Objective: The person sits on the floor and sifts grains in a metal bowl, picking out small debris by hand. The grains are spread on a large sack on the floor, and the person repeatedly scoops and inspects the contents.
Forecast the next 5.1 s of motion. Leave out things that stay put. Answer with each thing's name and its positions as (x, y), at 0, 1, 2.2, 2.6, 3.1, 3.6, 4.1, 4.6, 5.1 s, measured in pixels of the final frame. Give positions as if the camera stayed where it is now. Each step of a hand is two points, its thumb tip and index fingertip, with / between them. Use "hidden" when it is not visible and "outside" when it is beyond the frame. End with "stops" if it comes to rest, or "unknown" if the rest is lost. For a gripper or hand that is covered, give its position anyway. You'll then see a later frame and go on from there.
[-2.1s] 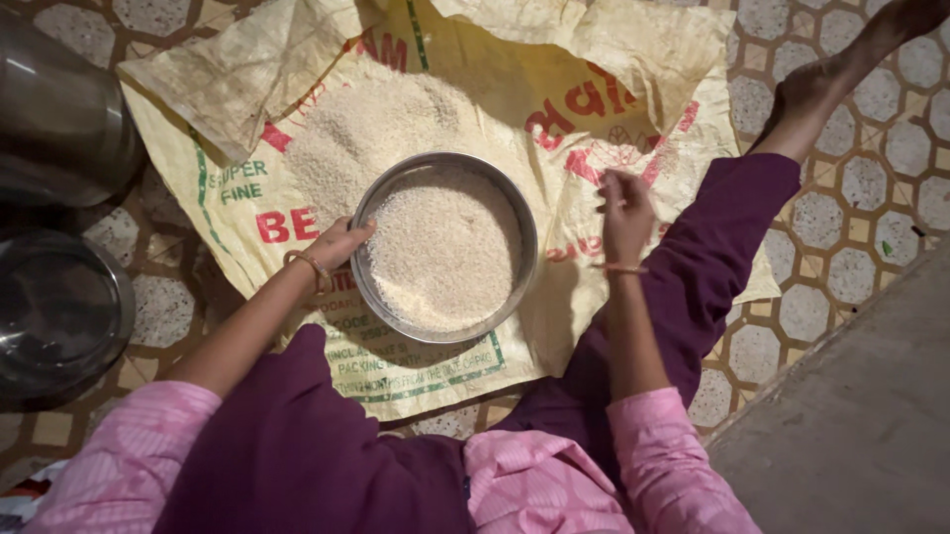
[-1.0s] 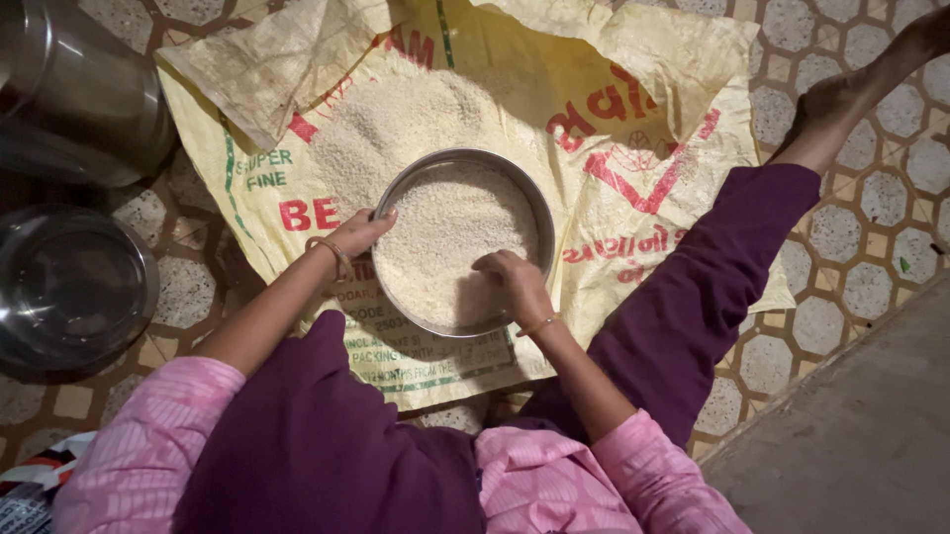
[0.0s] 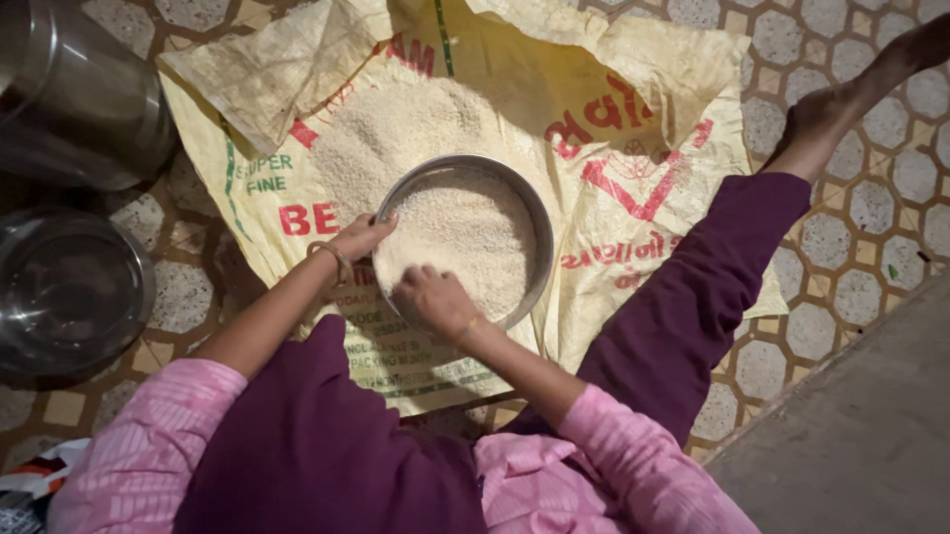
round metal sieve: (463, 249) (464, 252) (468, 204) outside outside outside outside (580, 97) (522, 110)
large steel canister: (74, 92) (74, 92) (55, 147) (97, 158) stops
left hand: (399, 214)/(395, 233) (397, 219)/(395, 232) (190, 189)/(162, 180) outside outside outside outside (412, 33)/(397, 22) (421, 167)/(388, 144)
right hand: (406, 312)/(396, 295) (481, 270)/(467, 245) (541, 229)/(546, 209) (374, 17)/outside (50, 58)/outside (116, 120)/(19, 27) (400, 139)/(468, 9) (588, 188)/(645, 164) (547, 197)/(595, 169)

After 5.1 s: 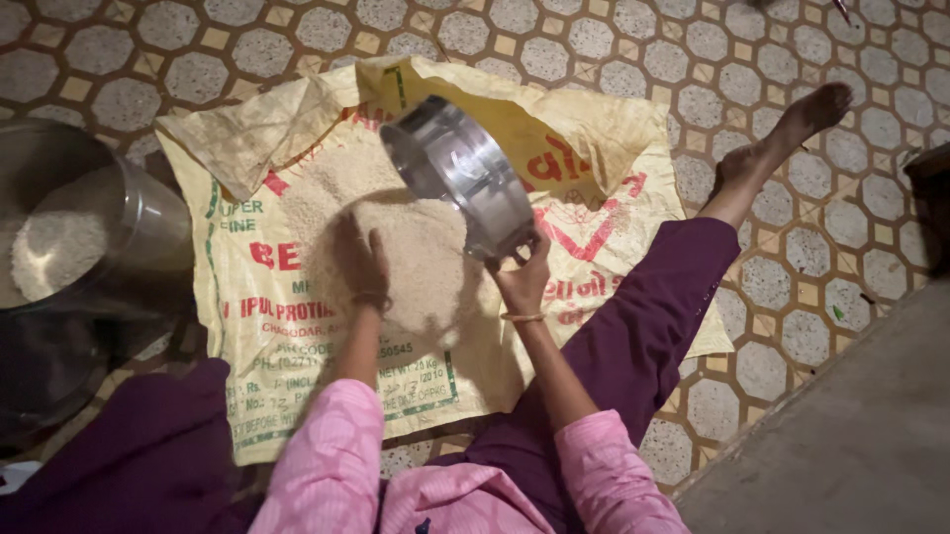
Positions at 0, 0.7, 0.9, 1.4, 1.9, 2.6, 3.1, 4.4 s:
round metal sieve: (457, 178) (467, 211) (414, 239) (400, 244) (407, 237) (422, 251) (433, 272) (436, 274)
left hand: (376, 229)/(347, 209) (403, 174)/(371, 140) (345, 192)/(357, 183) (321, 221)/(342, 233) (330, 211)/(347, 217) (340, 229)/(348, 224) (375, 231)/(373, 221) (406, 214)/(405, 210)
right hand: (485, 252)/(526, 227) (523, 253)/(520, 257) (503, 255)/(494, 266) (509, 252)/(488, 250) (519, 250)/(497, 247) (517, 250)/(497, 260) (504, 268)/(517, 293) (515, 253)/(519, 237)

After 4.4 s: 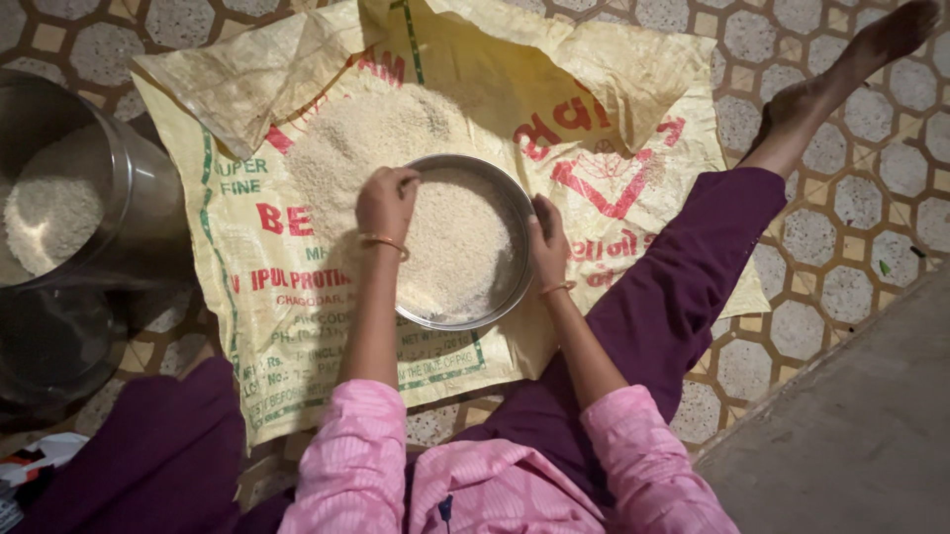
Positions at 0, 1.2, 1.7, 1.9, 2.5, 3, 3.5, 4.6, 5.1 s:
left hand: (415, 179)/(413, 175) (419, 180)/(414, 184) (438, 184)/(425, 185) (445, 208)/(438, 207) (454, 204)/(447, 213) (455, 239)/(443, 241) (479, 260)/(474, 259) (444, 231)/(440, 229) (442, 236)/(439, 239)

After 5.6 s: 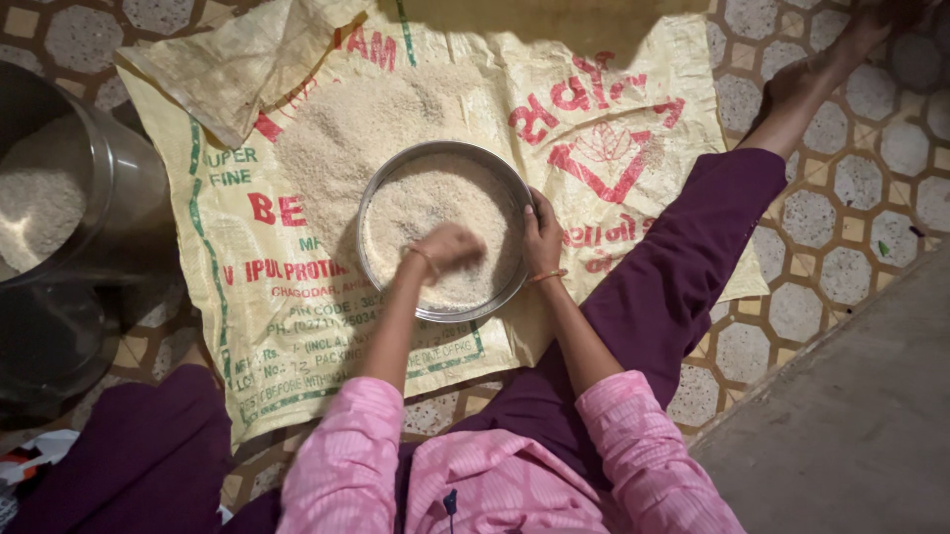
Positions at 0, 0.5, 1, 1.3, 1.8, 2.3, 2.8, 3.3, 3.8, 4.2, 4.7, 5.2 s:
left hand: (485, 244)/(482, 257) (449, 282)/(442, 291) (429, 197)/(434, 207) (431, 283)/(423, 289) (493, 283)/(490, 287) (429, 172)/(427, 163) (478, 222)/(473, 219) (480, 215)/(480, 215) (505, 268)/(508, 256) (496, 197)/(480, 201) (513, 185)/(495, 227) (382, 211)/(370, 211)
right hand: (530, 208)/(531, 190) (531, 207)/(532, 189) (529, 209)/(531, 191) (529, 208)/(531, 190) (530, 208)/(531, 190) (529, 209)/(530, 191) (530, 210)/(530, 192) (530, 210)/(531, 191) (530, 210)/(532, 191) (520, 206)/(515, 192) (549, 186)/(541, 196) (673, 170)/(677, 160)

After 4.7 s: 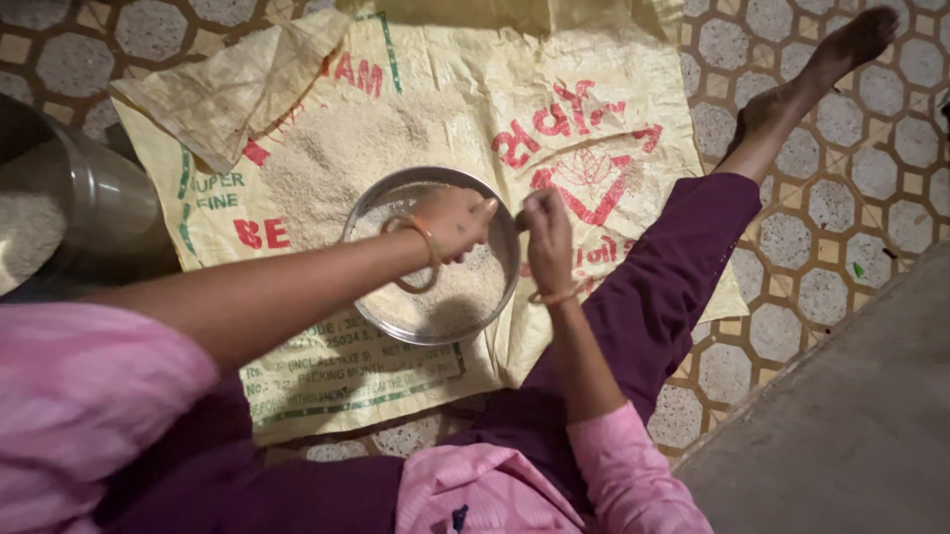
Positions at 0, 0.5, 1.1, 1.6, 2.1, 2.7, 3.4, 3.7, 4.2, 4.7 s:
left hand: (493, 201)/(477, 241) (367, 227)/(356, 228) (363, 244)/(347, 233) (365, 258)/(361, 268) (357, 253)/(348, 247) (360, 251)/(353, 244) (353, 253)/(356, 246) stops
right hand: (529, 202)/(521, 211) (648, 187)/(652, 178) (408, 307)/(388, 293) (388, 235)/(383, 242) (476, 232)/(474, 217) (409, 219)/(422, 194) (446, 275)/(427, 260) (450, 266)/(430, 244) (431, 281)/(411, 254) (450, 280)/(405, 261)

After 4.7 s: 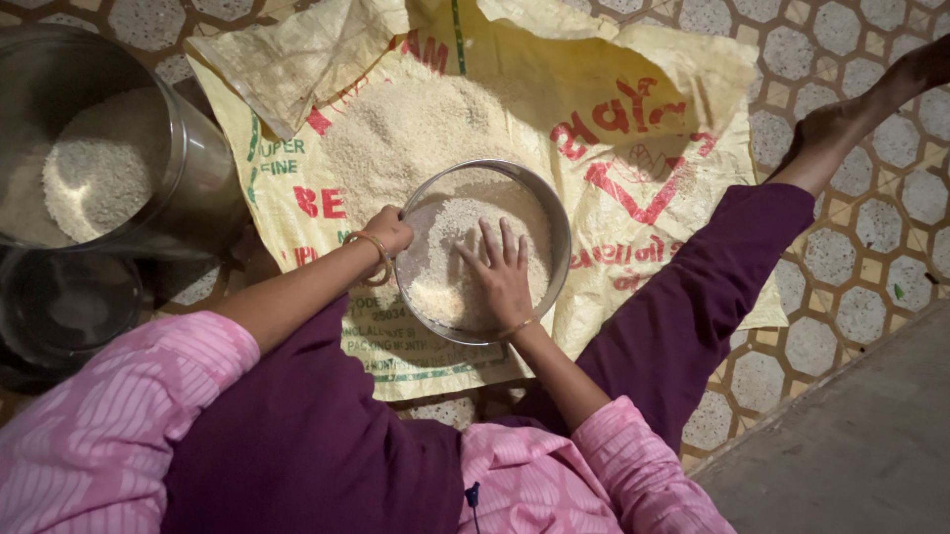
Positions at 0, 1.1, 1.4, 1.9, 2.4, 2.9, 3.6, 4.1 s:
round metal sieve: (482, 252) (481, 250) (475, 233) (480, 199) (460, 245) (487, 253) (474, 255) (471, 241)
left hand: (403, 233)/(404, 220) (400, 235)/(401, 225) (395, 230)/(390, 231) (412, 224)/(401, 214) (387, 229)/(397, 238) (410, 258)/(407, 248) (398, 254)/(397, 254) (391, 248)/(398, 237)
right hand: (497, 267)/(456, 244) (455, 281)/(450, 247) (522, 236)/(538, 204) (548, 248)/(549, 231) (549, 239)/(554, 208) (569, 242)/(569, 202) (581, 220)/(577, 204) (479, 269)/(468, 253)

